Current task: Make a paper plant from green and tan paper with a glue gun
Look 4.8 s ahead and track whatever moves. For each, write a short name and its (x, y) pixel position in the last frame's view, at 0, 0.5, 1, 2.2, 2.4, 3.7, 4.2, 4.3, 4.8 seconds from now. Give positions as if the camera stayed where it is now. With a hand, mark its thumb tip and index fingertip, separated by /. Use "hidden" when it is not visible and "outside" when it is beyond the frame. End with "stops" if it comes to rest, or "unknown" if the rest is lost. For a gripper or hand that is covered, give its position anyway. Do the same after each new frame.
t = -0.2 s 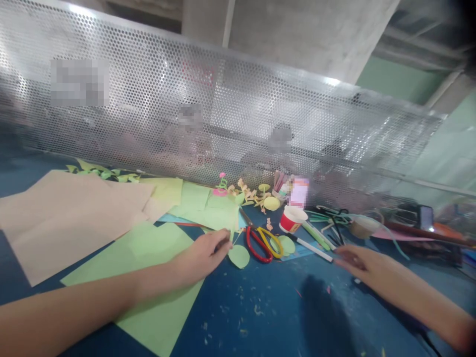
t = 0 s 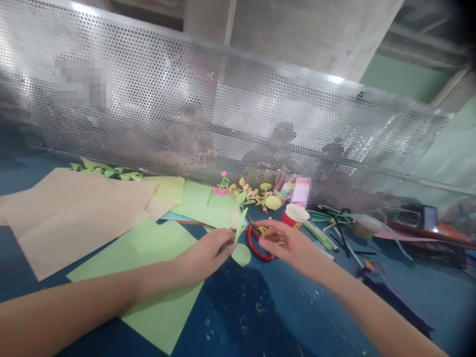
rolled green paper stem: (240, 226) (258, 227) (251, 233) stops
green paper circle base: (241, 254) (241, 251) (242, 252) (243, 252) (243, 252) (246, 268) stops
left hand: (234, 245)/(235, 249) (230, 251)/(237, 250) (237, 258)/(239, 267) (234, 253)/(239, 255) (234, 250)/(239, 249) (238, 275)/(242, 278) stops
right hand: (263, 242)/(257, 228) (256, 227)/(254, 232) (247, 238)/(246, 243) (252, 236)/(248, 235) (254, 234)/(249, 233) (244, 244)/(249, 249) (244, 246)/(247, 248) (245, 246)/(246, 246) (248, 241)/(247, 246)

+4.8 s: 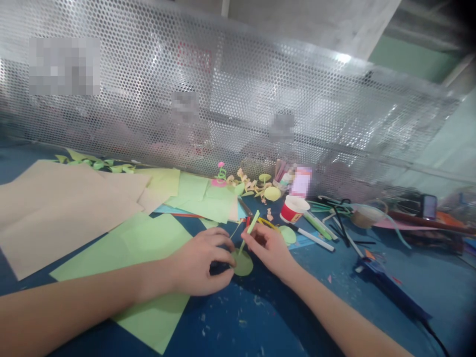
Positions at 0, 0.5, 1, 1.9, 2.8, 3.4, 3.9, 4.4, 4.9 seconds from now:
rolled green paper stem: (251, 227) (249, 237) (241, 238) (237, 301) (247, 249) (253, 226) stops
left hand: (231, 270)/(238, 271) (231, 271)/(237, 271) (229, 273)/(238, 270) (227, 268)/(241, 254) (226, 254)/(235, 246) (235, 281)/(243, 267) (240, 301)/(250, 264) stops
right hand: (244, 234)/(243, 239) (241, 245)/(240, 249) (249, 234)/(244, 237) (258, 222)/(251, 233) (248, 256)/(241, 257) (248, 237)/(244, 241) (249, 234)/(246, 240) (251, 233)/(247, 238) (250, 232)/(252, 240)

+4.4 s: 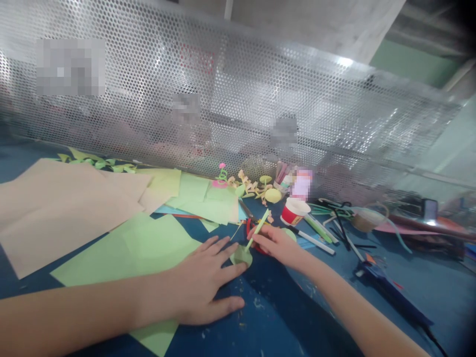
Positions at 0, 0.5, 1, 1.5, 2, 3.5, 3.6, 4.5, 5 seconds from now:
blue hot glue gun: (382, 282) (382, 282) (382, 282) (382, 282) (382, 282) (382, 278) (380, 278) (306, 263) (281, 251)
rolled green paper stem: (257, 229) (257, 228) (257, 227) (252, 230) (251, 229) (247, 226) stops
left hand: (240, 305)/(251, 265) (241, 304)/(251, 265) (242, 303)/(252, 264) (239, 301)/(252, 262) (239, 304)/(252, 273) (247, 235)/(244, 237) (247, 236)/(245, 237) (244, 237)/(244, 235) (242, 235)/(243, 237)
right hand: (252, 235)/(248, 240) (251, 235)/(253, 242) (253, 232)/(250, 237) (248, 240)/(243, 243) (246, 241)/(241, 243) (384, 287)/(391, 293) (383, 289)/(389, 297) (293, 268)/(302, 290) (270, 257)/(284, 277)

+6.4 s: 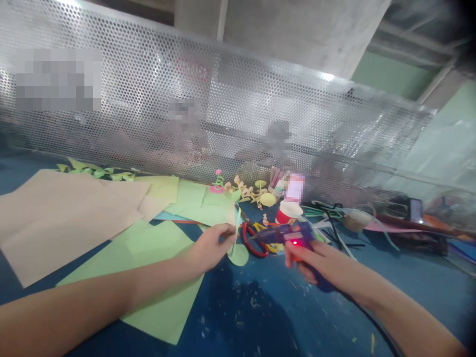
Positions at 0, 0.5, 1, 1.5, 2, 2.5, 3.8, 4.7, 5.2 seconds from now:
blue hot glue gun: (296, 238) (317, 250) (336, 260) (355, 271) stops
rolled green paper stem: (237, 227) (240, 229) (246, 231) (243, 233) (245, 228) (246, 233) (240, 231) (246, 229) (246, 229)
left hand: (237, 236)/(238, 239) (239, 237)/(241, 236) (243, 240)/(245, 242) (240, 241)/(243, 245) (226, 239)/(233, 240) (228, 249)/(234, 244) (234, 245)/(238, 244) (230, 251)/(239, 245) (228, 246)/(238, 245)

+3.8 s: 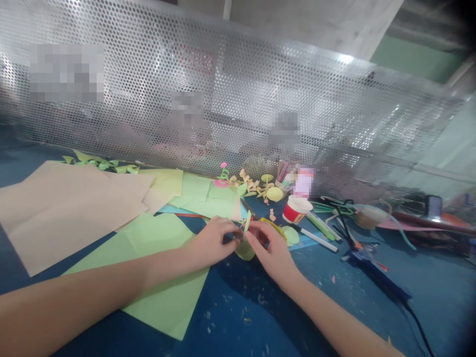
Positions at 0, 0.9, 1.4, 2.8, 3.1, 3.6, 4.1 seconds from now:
left hand: (240, 240)/(244, 239) (236, 246)/(246, 240) (234, 240)/(244, 240) (238, 256)/(243, 243) (238, 256)/(241, 245) (237, 256)/(240, 244) (236, 244)/(245, 237)
right hand: (249, 234)/(246, 228) (250, 233)/(248, 229) (248, 233)/(248, 225) (249, 232)/(250, 239) (245, 235)/(246, 235) (243, 237)/(246, 232) (258, 236)/(250, 229)

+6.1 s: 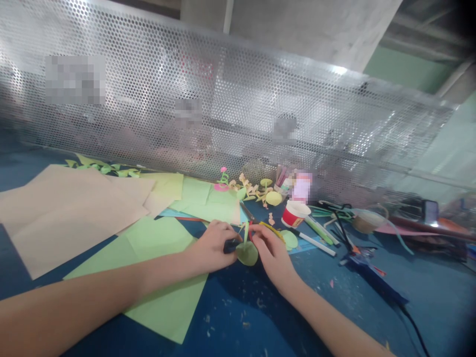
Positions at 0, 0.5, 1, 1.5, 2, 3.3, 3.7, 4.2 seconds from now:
rolled green paper stem: (246, 235) (231, 240) (225, 232) (237, 236) (259, 233) (248, 232) stops
green paper circle base: (247, 254) (247, 253) (238, 241) (239, 254) stops
left hand: (235, 254)/(243, 244) (237, 252)/(244, 243) (240, 229)/(239, 242) (242, 252)/(238, 249) (217, 206)/(227, 214) (242, 265)/(239, 246) (241, 265)/(243, 239) (224, 202)/(233, 214)
right hand: (256, 236)/(247, 229) (258, 235)/(247, 229) (257, 232)/(248, 230) (245, 244)/(241, 231) (252, 235)/(242, 237) (240, 244)/(242, 243) (240, 246)/(250, 231) (278, 224)/(269, 237)

